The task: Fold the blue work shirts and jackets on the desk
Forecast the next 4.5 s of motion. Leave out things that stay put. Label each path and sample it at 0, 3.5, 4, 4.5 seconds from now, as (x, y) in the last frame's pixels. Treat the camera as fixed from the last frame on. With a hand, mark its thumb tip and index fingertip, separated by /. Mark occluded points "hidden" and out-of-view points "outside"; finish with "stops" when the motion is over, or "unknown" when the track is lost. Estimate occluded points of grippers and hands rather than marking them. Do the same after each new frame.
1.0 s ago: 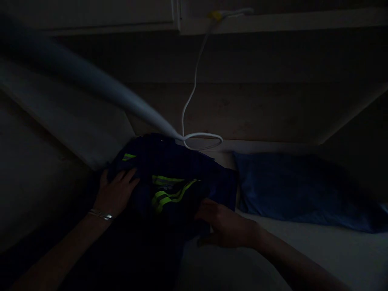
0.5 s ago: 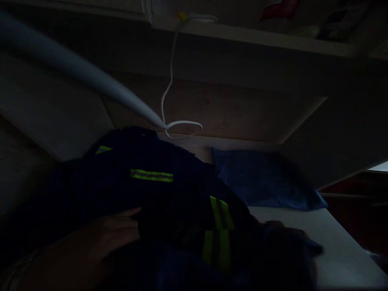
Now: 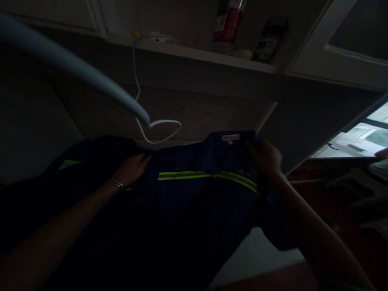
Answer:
navy work shirt with thin reflective chest stripes and logos: (197, 210) (183, 225) stops

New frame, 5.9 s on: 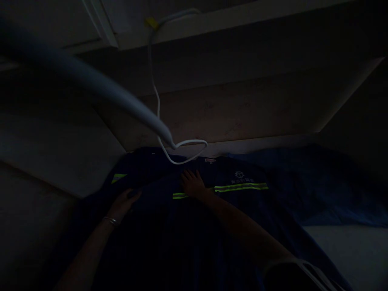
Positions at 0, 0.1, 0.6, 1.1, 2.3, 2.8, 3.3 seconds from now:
navy work shirt with thin reflective chest stripes and logos: (212, 226) (211, 227) (213, 230) (217, 229) (235, 235) stops
left hand: (142, 189)/(138, 189) (137, 183)/(135, 185) (145, 197)/(144, 196) (149, 206)/(149, 205) (192, 186)/(184, 178) stops
right hand: (181, 181)/(181, 173) (178, 181)/(178, 173) (163, 208)/(164, 194) (160, 230)/(160, 211) (268, 218)/(259, 218) (295, 177)/(297, 181) (295, 177)/(292, 177)

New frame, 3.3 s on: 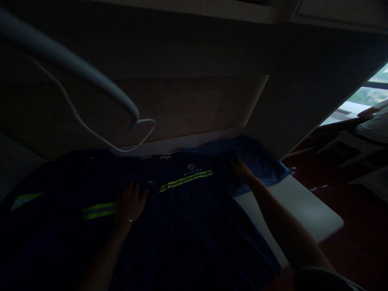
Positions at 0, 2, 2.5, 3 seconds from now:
navy work shirt with thin reflective chest stripes and logos: (188, 222) (187, 237) (185, 237) (183, 238)
right hand: (229, 162)/(228, 162) outside/(262, 277) unknown

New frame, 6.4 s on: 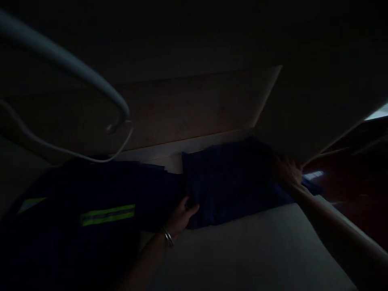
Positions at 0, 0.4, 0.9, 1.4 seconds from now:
left hand: (197, 203)/(193, 196) (118, 278)/(116, 259) outside/(103, 290) outside
right hand: (266, 163)/(270, 159) (244, 192)/(238, 182) (170, 182)/(172, 176) (165, 178)/(169, 172)

